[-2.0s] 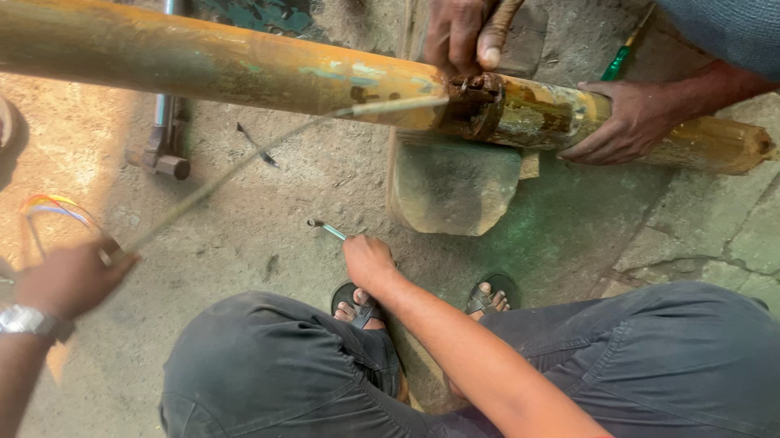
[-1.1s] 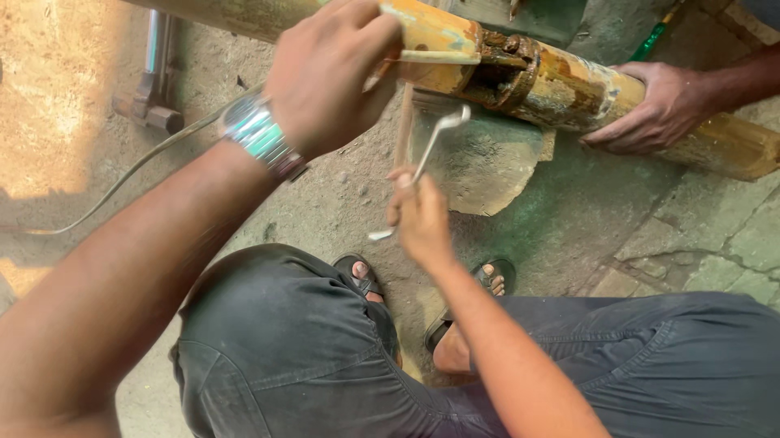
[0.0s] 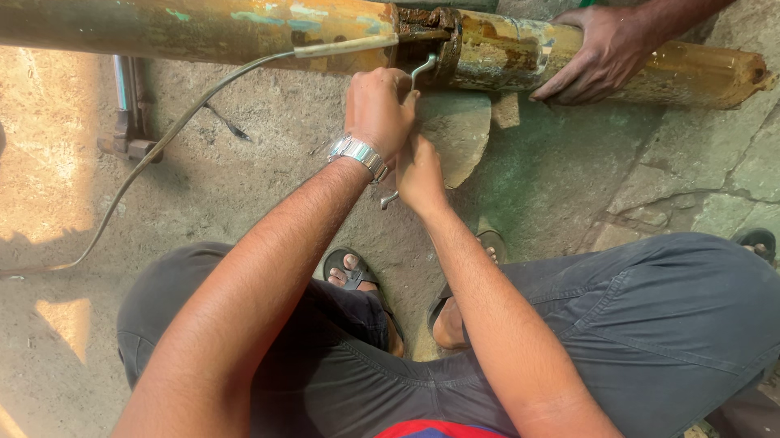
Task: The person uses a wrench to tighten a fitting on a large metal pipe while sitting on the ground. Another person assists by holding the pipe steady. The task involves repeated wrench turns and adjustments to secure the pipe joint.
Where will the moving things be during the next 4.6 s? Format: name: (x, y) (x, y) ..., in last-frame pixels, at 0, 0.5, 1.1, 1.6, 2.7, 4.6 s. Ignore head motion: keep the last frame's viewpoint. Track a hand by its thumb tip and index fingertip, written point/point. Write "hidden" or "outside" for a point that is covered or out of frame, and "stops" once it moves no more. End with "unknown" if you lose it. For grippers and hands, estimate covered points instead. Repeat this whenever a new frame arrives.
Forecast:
silver offset ring wrench: (408, 131) (412, 129) (420, 131) (432, 127) (409, 138) (426, 132)
left hand: (414, 90)/(411, 88) (376, 75)/(381, 50) (334, 64)/(333, 46) (341, 52)/(340, 35) (419, 84)/(413, 65) (396, 45)/(398, 47)
right hand: (401, 136)/(394, 150) (404, 140)/(399, 167) (413, 140)/(407, 168) (428, 137)/(426, 112) (406, 156)/(421, 115) (425, 151)/(438, 93)

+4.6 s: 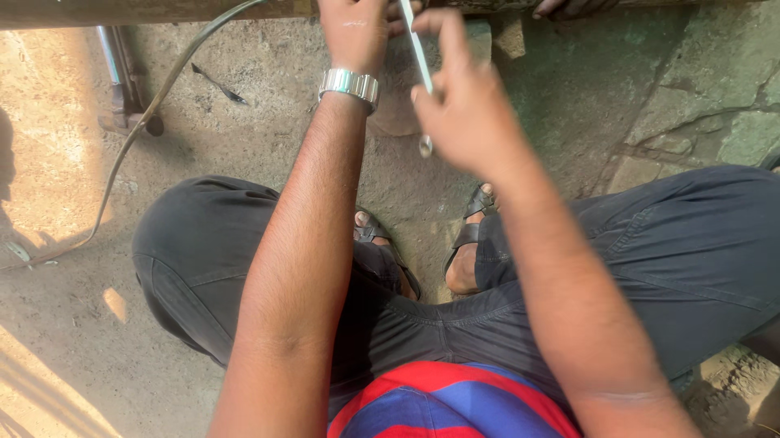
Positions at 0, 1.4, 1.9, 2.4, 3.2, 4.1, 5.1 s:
silver offset ring wrench: (423, 68) (462, 28) (494, 18) (528, 8) (576, 54) (416, 59) (407, 63)
right hand: (424, 89)/(432, 22) (463, 5)/outside unknown

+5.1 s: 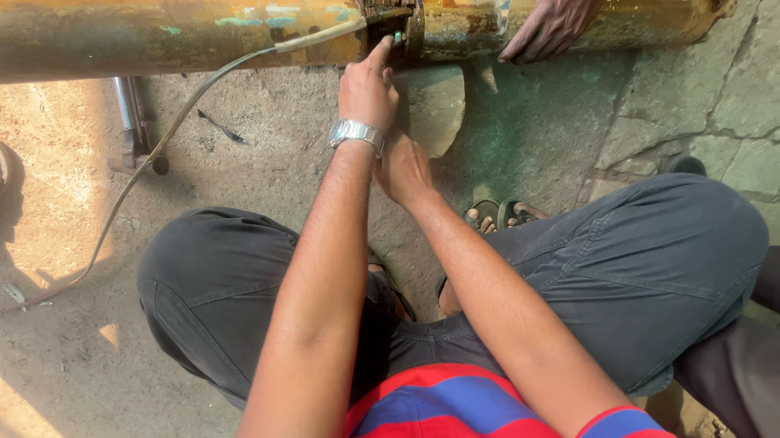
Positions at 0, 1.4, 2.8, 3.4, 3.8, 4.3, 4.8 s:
silver offset ring wrench: (392, 103) outside (394, 102) (394, 1) (386, 94) (379, 104) (395, 99)
left hand: (388, 75)/(390, 40) (394, 27)/(382, 22) (382, 50)/(385, 36) (383, 33)/(376, 38) (374, 50)/(372, 39) (384, 60)/(375, 49) (382, 46)/(381, 42)

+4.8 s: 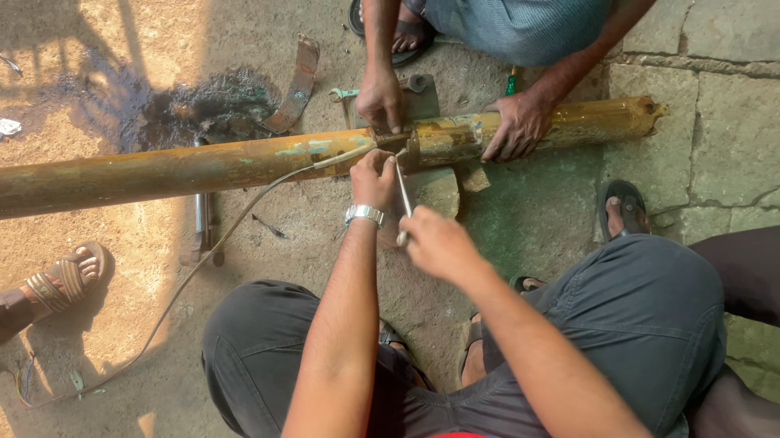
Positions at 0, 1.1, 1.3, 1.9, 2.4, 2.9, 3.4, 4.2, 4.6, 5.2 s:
silver offset ring wrench: (405, 196) (405, 141) (397, 201) (398, 208) (407, 148) (406, 101) (405, 109) (401, 126) (411, 141) (401, 210)
left hand: (393, 159)/(392, 156) (391, 157)/(391, 151) (388, 159)/(391, 152) (399, 157)/(397, 152) (396, 156)/(394, 142) (398, 152)/(389, 144) (398, 152)/(395, 141) (398, 155)/(396, 140) (388, 158)/(390, 145) (398, 169)/(392, 157)
right hand: (410, 237)/(411, 229) (417, 122)/(416, 136) (393, 221)/(397, 222) (396, 234)/(394, 225) (414, 136)/(420, 142) (407, 80)/(411, 82) (404, 89)/(409, 94) (401, 105)/(406, 111) (417, 132)/(412, 139) (412, 232)/(404, 221)

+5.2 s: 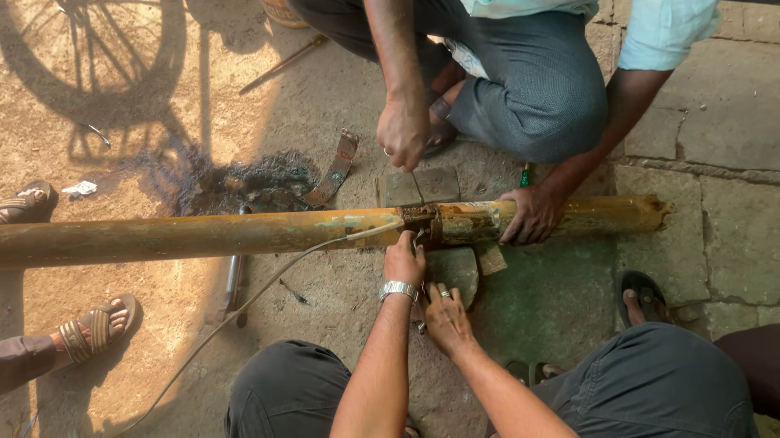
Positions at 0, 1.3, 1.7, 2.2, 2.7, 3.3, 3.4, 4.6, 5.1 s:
silver offset ring wrench: (420, 285) (419, 209) (402, 210) (420, 198) (419, 250) (409, 279) (410, 278) (424, 267) (417, 269)
left hand: (420, 246)/(414, 234) (421, 232)/(417, 223) (418, 231)/(411, 216) (422, 233)/(415, 223) (410, 232)/(408, 230) (412, 248)/(408, 235) (411, 247)/(409, 233) (419, 231)/(414, 223) (419, 225)/(407, 221)
right hand: (430, 308)/(423, 296) (418, 193)/(421, 208) (401, 196)/(408, 208) (418, 189)/(418, 204) (416, 256)/(414, 254) (407, 293)/(413, 282) (406, 292)/(411, 282) (425, 284)/(430, 264) (418, 282)/(425, 264)

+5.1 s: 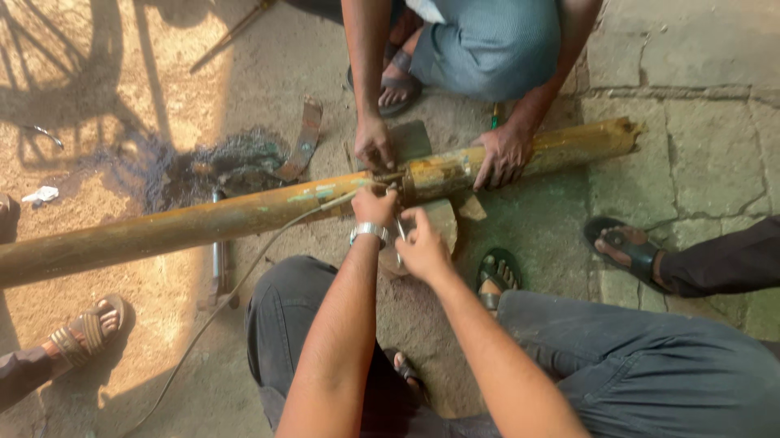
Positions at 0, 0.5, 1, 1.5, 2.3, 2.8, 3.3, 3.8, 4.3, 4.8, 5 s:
silver offset ring wrench: (400, 229) (400, 233) (397, 237) (403, 240) (402, 200) (412, 190) (421, 219) (410, 240) (405, 240) (414, 239) (421, 230)
left hand: (396, 185)/(384, 183) (401, 198)/(401, 181) (397, 204)/(396, 187) (402, 204)/(403, 186) (404, 193)/(399, 186) (411, 190)/(401, 190) (405, 198)/(399, 196) (418, 207)/(405, 189) (403, 209)/(399, 186) (413, 206)/(408, 181) (417, 198)/(409, 182)
right hand: (402, 241)/(407, 222) (396, 247)/(397, 255) (399, 256)/(399, 255) (399, 258)/(406, 256) (409, 205)/(404, 192) (413, 185)/(413, 185) (429, 225)/(429, 220) (404, 260)/(410, 255) (407, 257)/(410, 248) (416, 255)/(421, 244) (423, 245)/(426, 236)

